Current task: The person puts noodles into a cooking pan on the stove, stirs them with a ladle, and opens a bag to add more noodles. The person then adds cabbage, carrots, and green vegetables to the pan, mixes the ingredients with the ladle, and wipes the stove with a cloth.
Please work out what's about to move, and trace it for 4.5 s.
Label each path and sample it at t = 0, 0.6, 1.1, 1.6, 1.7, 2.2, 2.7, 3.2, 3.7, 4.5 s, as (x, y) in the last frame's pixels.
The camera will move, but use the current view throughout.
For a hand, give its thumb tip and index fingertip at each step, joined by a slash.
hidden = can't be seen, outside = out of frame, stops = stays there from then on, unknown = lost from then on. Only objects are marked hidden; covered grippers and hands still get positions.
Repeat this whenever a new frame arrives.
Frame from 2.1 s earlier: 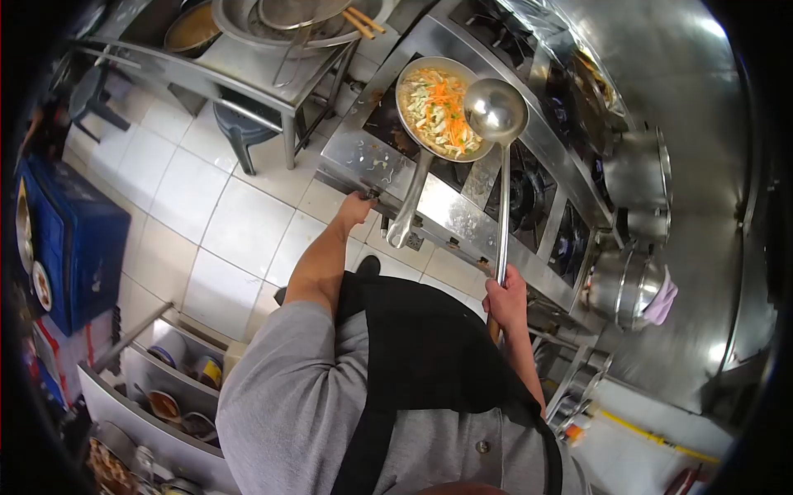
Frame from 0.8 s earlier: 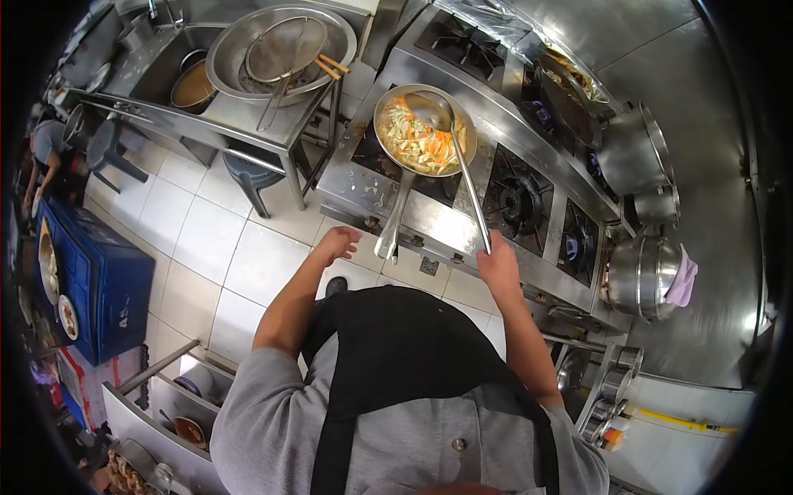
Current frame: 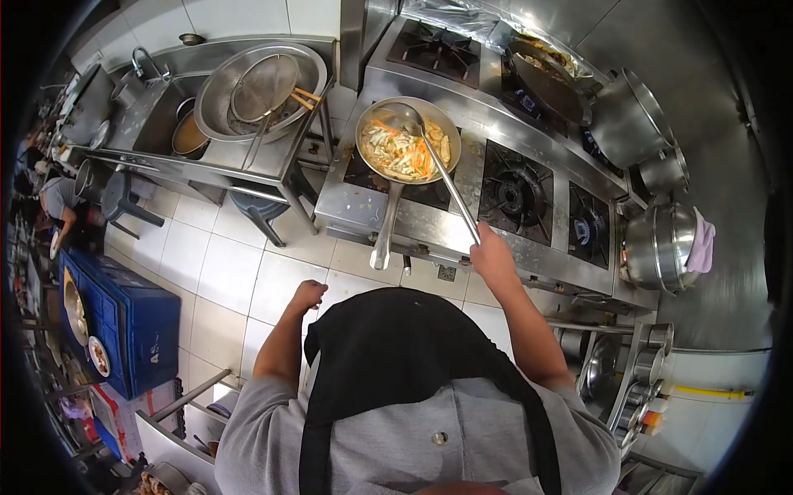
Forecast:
long steel ladle with wooden handle: (441, 170) (455, 176) (464, 197) (455, 180) (465, 168) (438, 170) (431, 192) (428, 202) (454, 176) (448, 181)
left hand: (326, 285)/(323, 291) (339, 275)/(336, 279) (360, 265)/(356, 268) (360, 263)/(361, 264) (361, 264)/(361, 264) (340, 283)/(338, 285) (331, 285)/(328, 290) (329, 287)/(325, 290) (352, 270)/(351, 270) (376, 240)/(371, 242)
right hand: (477, 248)/(479, 236) (482, 252)/(486, 244) (484, 269)/(489, 265) (479, 254)/(483, 246) (486, 240)/(490, 232) (471, 232)/(473, 223) (457, 265)/(463, 258) (454, 277)/(459, 270) (466, 255)/(471, 252) (475, 254)/(474, 248)

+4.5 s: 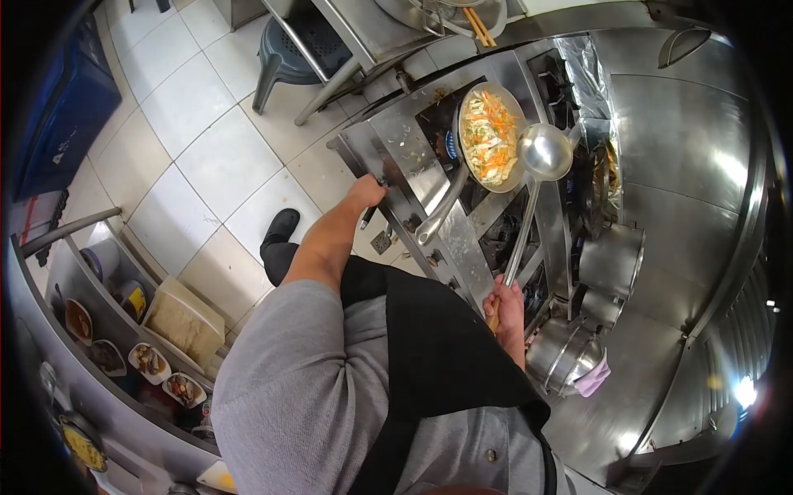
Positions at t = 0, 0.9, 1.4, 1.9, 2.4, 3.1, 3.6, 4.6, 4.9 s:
long steel ladle with wooden handle: (528, 217) (519, 217) (518, 247) (506, 238) stops
green cloth: hidden hidden hidden outside outside outside (211, 467) (387, 120) (321, 255)
black stove knob: (382, 183) (386, 182) (389, 198) (392, 213) hidden hidden hidden hidden hidden
left hand: (386, 189)/(375, 186) (384, 189)/(375, 185) (268, 225)/(258, 228) (281, 341)/(270, 337) (249, 481)/(246, 476) outside outside (263, 354)/(255, 351) (273, 347)/(265, 342)
right hand: (497, 286)/(499, 280) (492, 282)/(493, 279) (502, 284)/(501, 282) (450, 250)/(455, 235) (317, 294)/(316, 278) (256, 340)/(257, 329) (222, 489)/(208, 485) (383, 146)/(397, 130) (366, 235)/(360, 234)

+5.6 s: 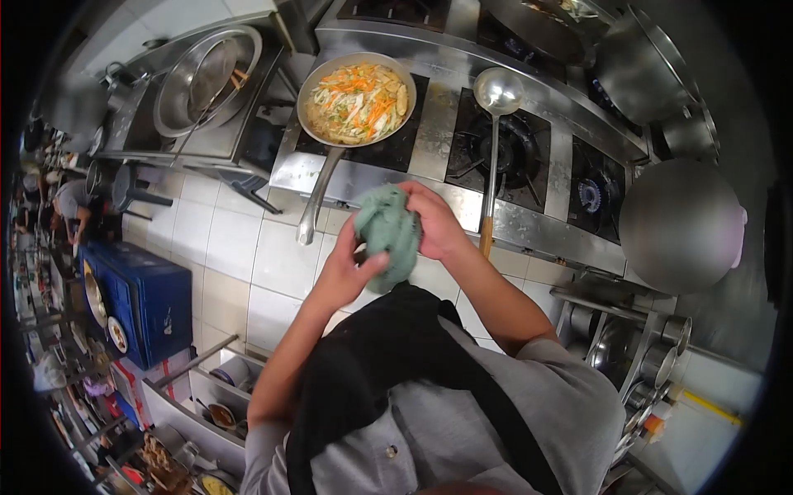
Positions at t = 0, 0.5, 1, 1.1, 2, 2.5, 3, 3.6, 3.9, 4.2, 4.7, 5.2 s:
green cloth: (388, 233) (298, 350) outside outside hidden hidden hidden hidden hidden hidden hidden hidden
tan rag: outside outside outside outside (237, 453) (416, 195) (441, 78) (427, 87) (421, 188) (421, 192) (425, 201) (425, 201)
left hand: (378, 255)/(366, 219) (265, 374)/(275, 371) outside outside (258, 465)/(249, 460) (310, 337)/(308, 331) (323, 326)/(321, 327) (314, 306)/(316, 307) (292, 305)/(292, 302) (268, 272)/(269, 275) (284, 303)/(284, 295) (260, 208)/(259, 205)
right hand: (403, 203)/(392, 193) (344, 301)/(347, 297) (308, 336)/(312, 328) (307, 343)/(310, 334) (240, 427)/(242, 433) (405, 206)/(410, 191) (427, 104)/(437, 88) (442, 91)/(443, 93) (431, 178)/(432, 172) (425, 207)/(436, 195) (469, 214)/(483, 208) (471, 203)/(473, 200)

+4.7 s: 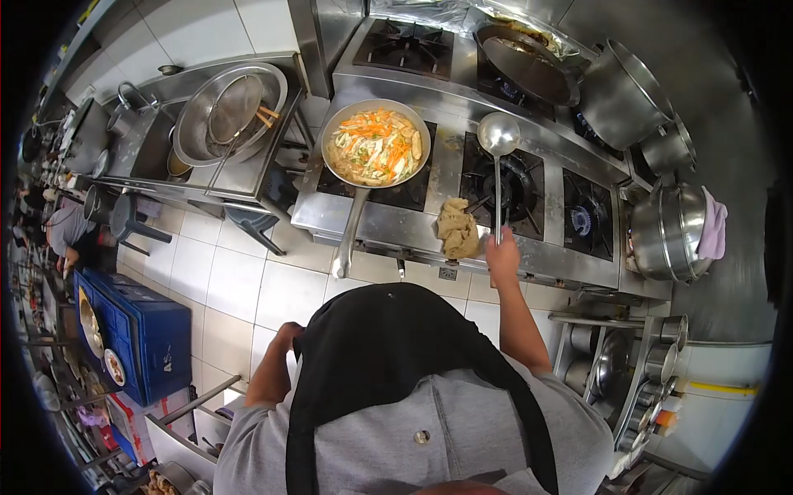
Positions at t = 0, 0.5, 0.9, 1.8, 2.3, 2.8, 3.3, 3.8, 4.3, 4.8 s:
long steel ladle with wooden handle: (498, 192) (497, 190) (495, 197) (422, 168) (405, 185) (401, 193) (423, 171) (430, 154) (425, 163) (419, 182)
metal tongs with wooden handles: (263, 113) (263, 113) (260, 112) (251, 127) stops
left hand: (308, 336)/(307, 329) (302, 235)/(299, 233) (279, 121)/(279, 113) (280, 337)/(283, 340) (299, 295)/(299, 298) (286, 311)/(288, 316) (294, 303)/(293, 306) (290, 314)/(293, 317) (294, 308)/(294, 310) (298, 310)/(296, 310)
right hand: (490, 237)/(500, 230) (489, 228)/(490, 225) (480, 232)/(481, 227) (454, 224)/(455, 207) (431, 249)/(432, 235) (432, 255)/(434, 241) (474, 212)/(470, 202) (471, 204)/(470, 190) (459, 224)/(459, 213) (445, 242)/(447, 234)

